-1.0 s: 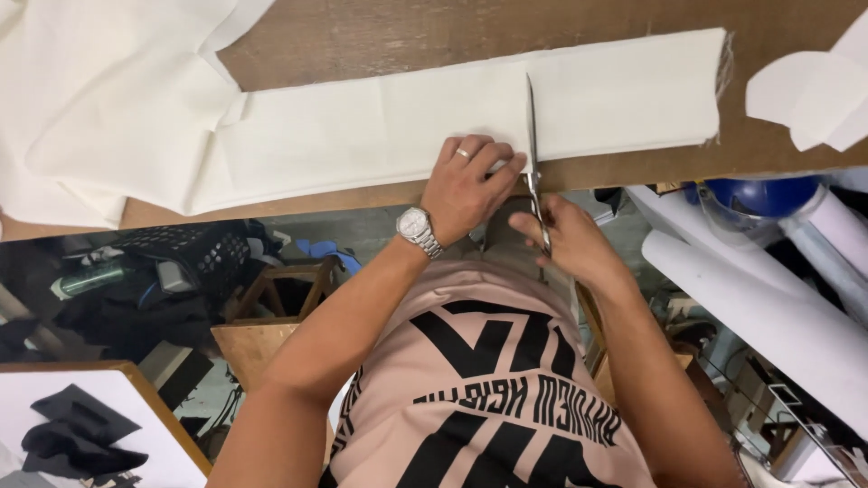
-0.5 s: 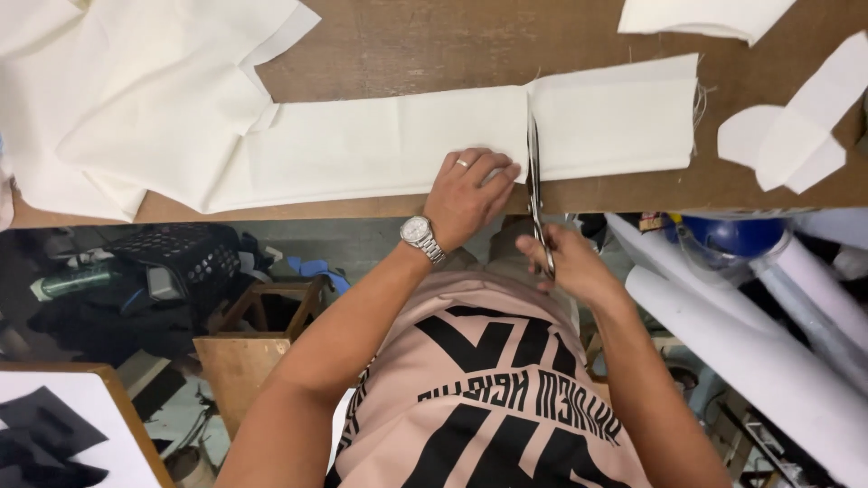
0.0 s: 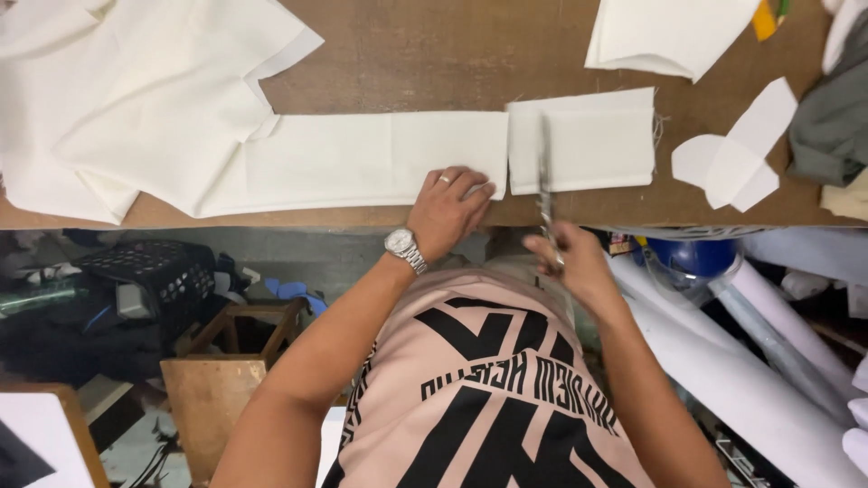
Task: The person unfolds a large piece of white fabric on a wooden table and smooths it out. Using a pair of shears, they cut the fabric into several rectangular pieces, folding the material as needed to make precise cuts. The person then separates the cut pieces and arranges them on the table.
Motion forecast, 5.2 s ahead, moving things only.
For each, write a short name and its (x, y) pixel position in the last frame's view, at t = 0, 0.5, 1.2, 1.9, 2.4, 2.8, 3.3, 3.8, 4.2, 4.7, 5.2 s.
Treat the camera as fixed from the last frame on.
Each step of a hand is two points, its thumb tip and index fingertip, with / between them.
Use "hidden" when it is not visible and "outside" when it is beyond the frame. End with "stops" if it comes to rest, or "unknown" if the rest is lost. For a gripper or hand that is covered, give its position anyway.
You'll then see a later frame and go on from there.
metal tailor's shears: (547, 201) (773, 155) stops
small rectangular white fabric piece: (583, 141) (583, 141) (586, 140) (587, 137) (594, 154) (590, 155) (593, 152) (588, 148) (619, 143) (613, 161) (610, 165)
left hand: (491, 199)/(495, 188) (557, 198)/(552, 171) (559, 186)/(554, 179) (600, 180)/(650, 123) (562, 203)/(559, 177) (465, 185)/(442, 151) (432, 185)/(417, 145) (580, 194)/(623, 148) (644, 140)/(640, 132) (542, 217)/(541, 208) (523, 228)/(533, 213)
right hand: (528, 236)/(546, 252) (724, 185)/(752, 211) (631, 167)/(634, 165) (627, 180)/(634, 170) (640, 182)/(647, 192) (650, 194)/(653, 189) (636, 190)/(645, 187) (628, 189)/(638, 182) (640, 175)/(648, 158) (665, 216)/(660, 209) (676, 211)/(672, 206)

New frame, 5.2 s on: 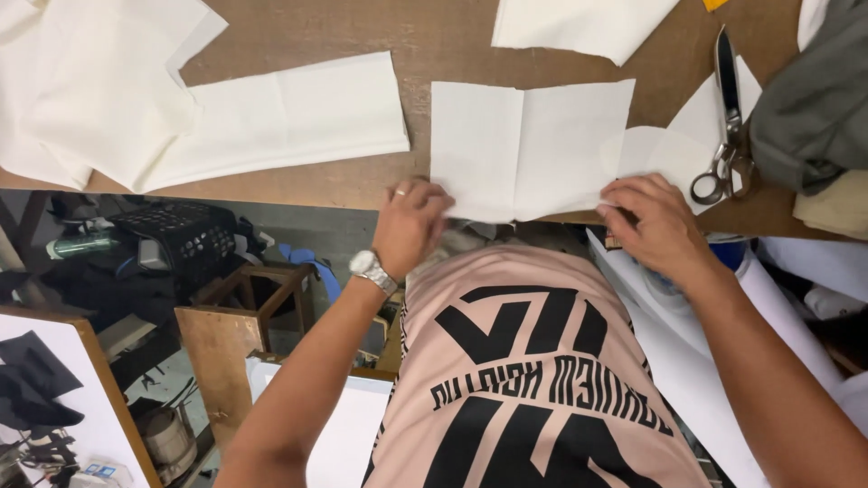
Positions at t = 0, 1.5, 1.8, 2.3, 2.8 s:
large white fabric with a long folded strip: (183, 119) (183, 119) (176, 113) (190, 127) (198, 103)
small rectangular white fabric piece: (523, 152) (531, 119) (529, 122) (514, 129) (514, 129)
left hand: (443, 213)/(452, 199) (507, 185)/(519, 131) (388, 167)/(397, 118) (310, 170)/(296, 121) (275, 137)/(248, 89)
right hand: (605, 206)/(604, 200) (568, 177)/(572, 151) (539, 179)/(551, 157) (416, 178)/(423, 163) (406, 170)/(420, 153)

